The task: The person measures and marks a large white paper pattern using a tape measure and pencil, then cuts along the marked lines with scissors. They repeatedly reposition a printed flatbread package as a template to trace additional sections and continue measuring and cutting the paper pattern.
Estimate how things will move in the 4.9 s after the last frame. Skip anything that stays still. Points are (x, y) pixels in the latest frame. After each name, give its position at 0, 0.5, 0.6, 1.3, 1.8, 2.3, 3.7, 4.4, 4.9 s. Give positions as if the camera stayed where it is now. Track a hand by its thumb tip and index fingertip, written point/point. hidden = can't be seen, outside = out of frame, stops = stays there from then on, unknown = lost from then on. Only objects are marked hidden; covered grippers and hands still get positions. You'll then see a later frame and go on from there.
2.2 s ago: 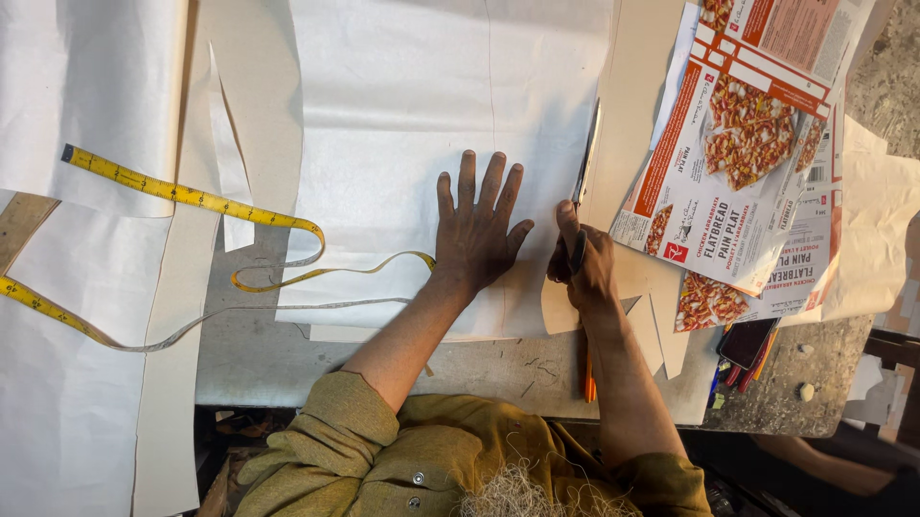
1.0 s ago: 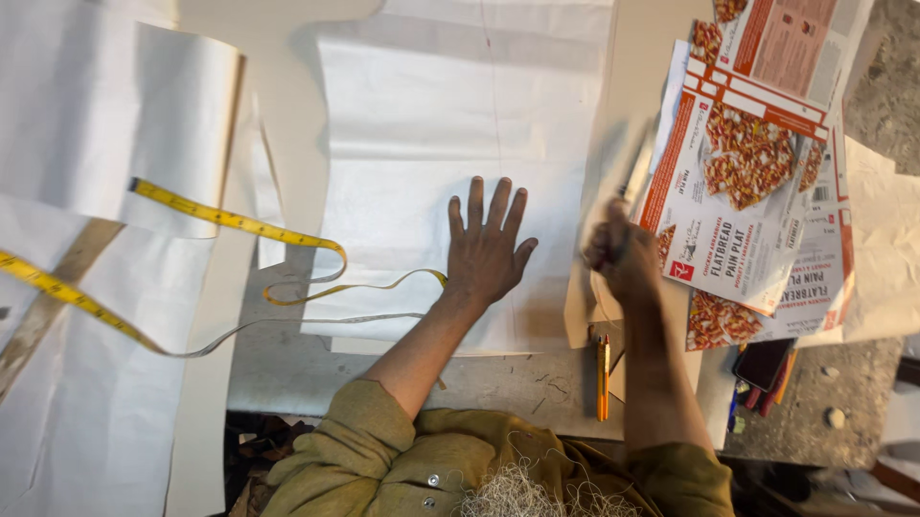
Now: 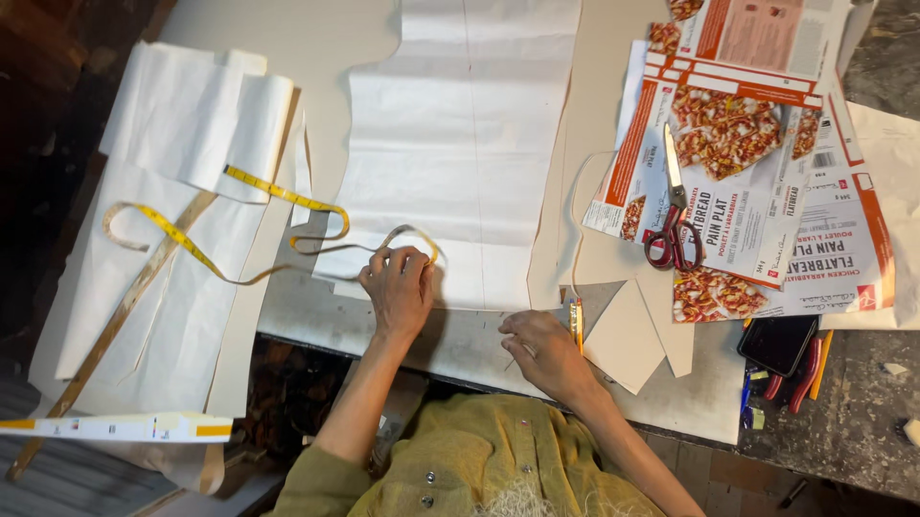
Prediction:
yellow tape measure: (338, 247) (537, 350) (528, 340) (539, 307) (510, 302) (510, 387) (520, 177) (502, 182) (509, 184)
left hand: (435, 269)/(429, 262) (493, 365)/(500, 365) (465, 350)/(469, 354) (463, 323)/(458, 318) (439, 297)/(439, 298) (390, 343)/(387, 341) (410, 188)/(396, 162) (429, 209)/(408, 179) (429, 209)/(406, 182)
right hand: (509, 341)/(508, 330) (620, 307)/(594, 306) (678, 306)/(653, 303) (630, 336)/(644, 321) (592, 311)/(587, 319) (603, 343)/(615, 347) (566, 183)/(577, 192) (564, 187)/(579, 198) (561, 191)/(582, 200)

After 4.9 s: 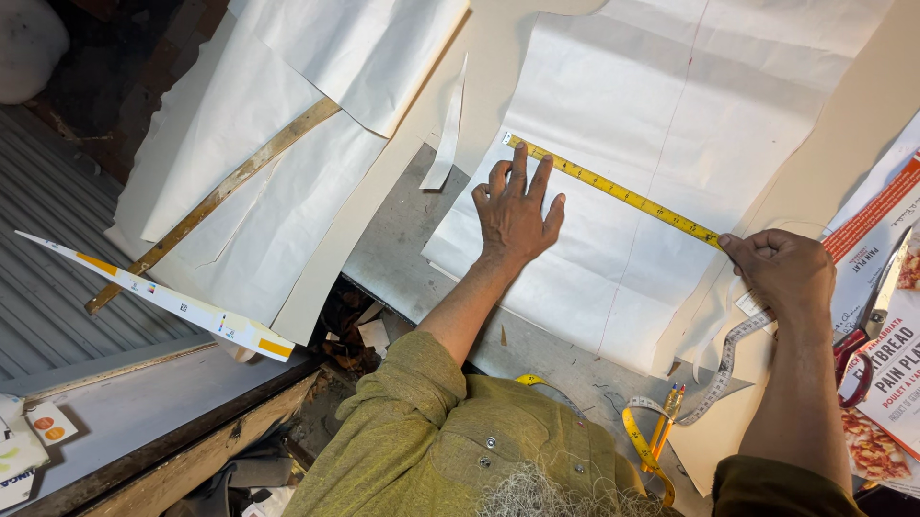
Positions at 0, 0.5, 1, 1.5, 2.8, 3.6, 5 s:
yellow tape measure: (676, 220) (691, 229) (688, 229) (685, 228) (520, 151) (518, 154) (599, 182)
left hand: (557, 201)/(544, 159) (557, 204)/(546, 162) (558, 202)/(544, 162) (556, 203)/(543, 161) (501, 193)/(491, 147) (501, 194)/(498, 153) (495, 186)/(498, 151)
right hand: (722, 241)/(739, 258) (729, 244)/(738, 262) (727, 244)/(738, 259) (728, 244)/(739, 258) (519, 151)/(534, 160) (525, 158)/(539, 164) (628, 192)/(654, 204)

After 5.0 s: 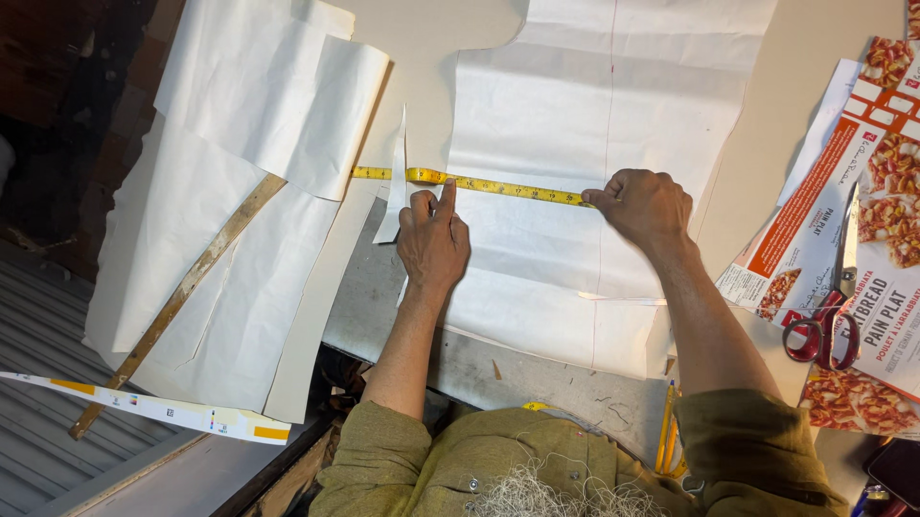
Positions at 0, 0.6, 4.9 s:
left hand: (455, 219)/(450, 185) (568, 237)/(569, 197) unknown
right hand: (584, 199)/(612, 205) (580, 194)/(613, 188) outside

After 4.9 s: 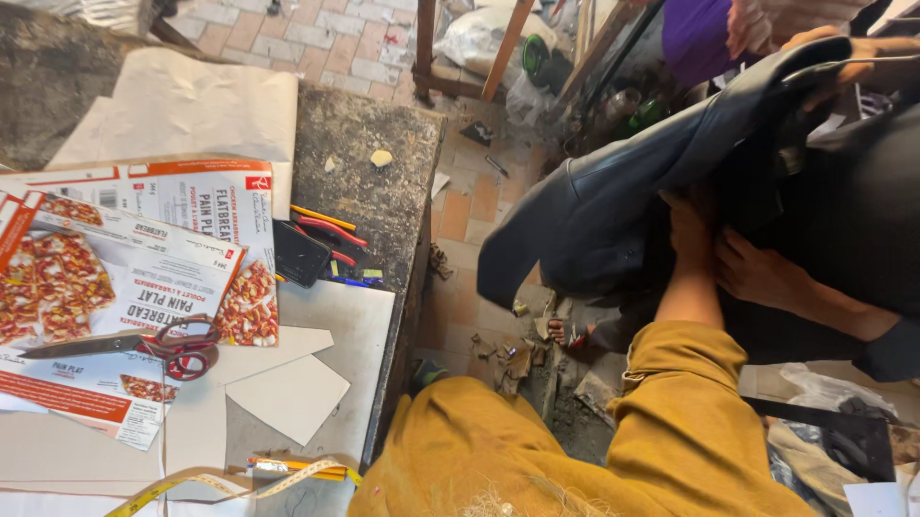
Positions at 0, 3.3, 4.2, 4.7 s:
yellow tape measure: hidden (153, 483) outside outside
dark jacket: (647, 187) (645, 226) hidden hidden
right hand: (659, 194)/(680, 170) (671, 304)/(699, 301) (314, 200)/(311, 194) (308, 286)/(302, 265)

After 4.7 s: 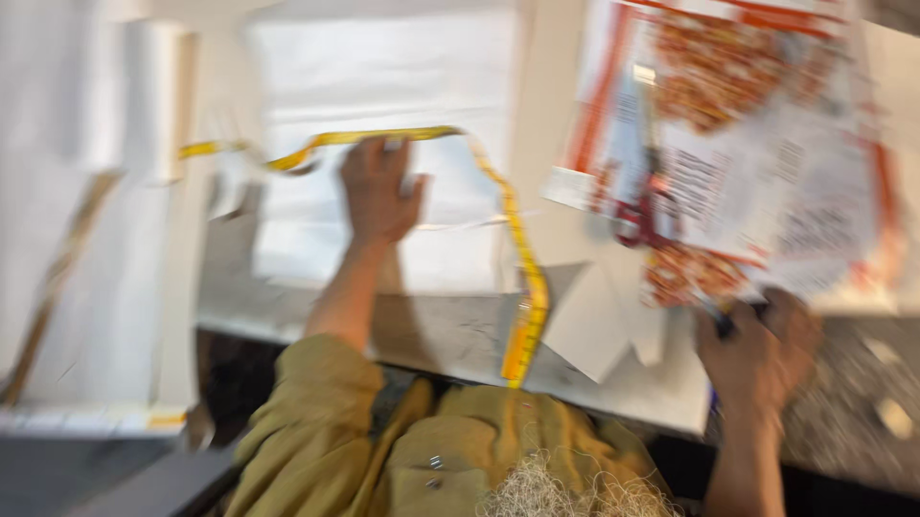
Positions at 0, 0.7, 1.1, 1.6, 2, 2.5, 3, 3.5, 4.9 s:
yellow tape measure: (417, 134) (433, 139) (415, 135) (424, 133) (421, 134) (432, 136) (412, 141) (412, 142) (447, 130)
yellow pencil: hidden hidden hidden hidden (589, 262) (516, 133) (434, 97) (430, 102) (486, 110)
right hand: (704, 320)/(732, 314) (726, 326)/(723, 314) (706, 331)/(693, 312) (621, 308)/(618, 289) (610, 298)/(585, 274) (509, 134)/(514, 126) (420, 92)/(428, 97) (416, 98)/(422, 101) (476, 140)/(472, 117)

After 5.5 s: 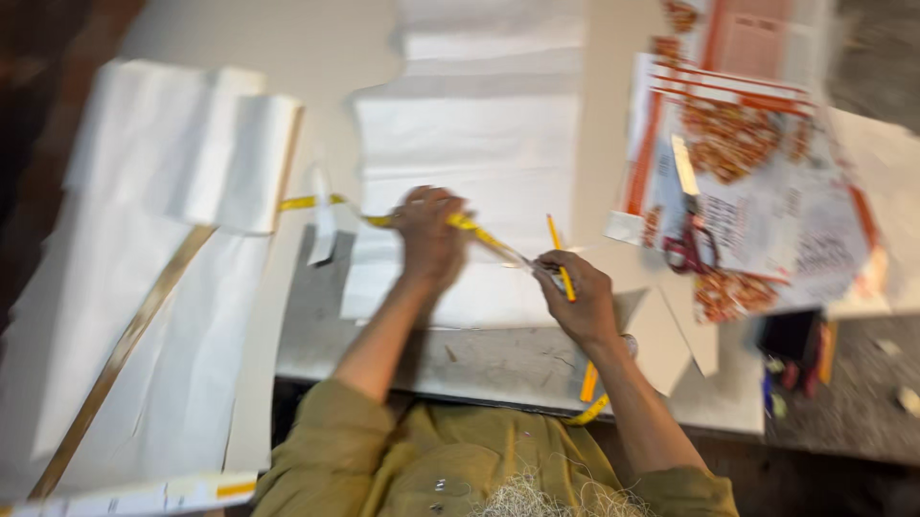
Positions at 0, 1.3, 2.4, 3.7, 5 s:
yellow tape measure: (482, 237) (324, 251) stops
yellow pencil: (561, 258) hidden hidden (608, 362) (549, 282)
orange utility knife: (589, 382) (589, 382) (589, 382) (585, 347) (607, 319)
left hand: (461, 220)/(462, 206) (463, 230)/(444, 185) (487, 325)/(474, 282) (489, 298)/(487, 260) (484, 296)/(484, 263)
right hand: (537, 275)/(542, 260) (740, 242)/(816, 237) (747, 216)/(798, 213) (575, 357)/(588, 349) (638, 161)/(677, 129)

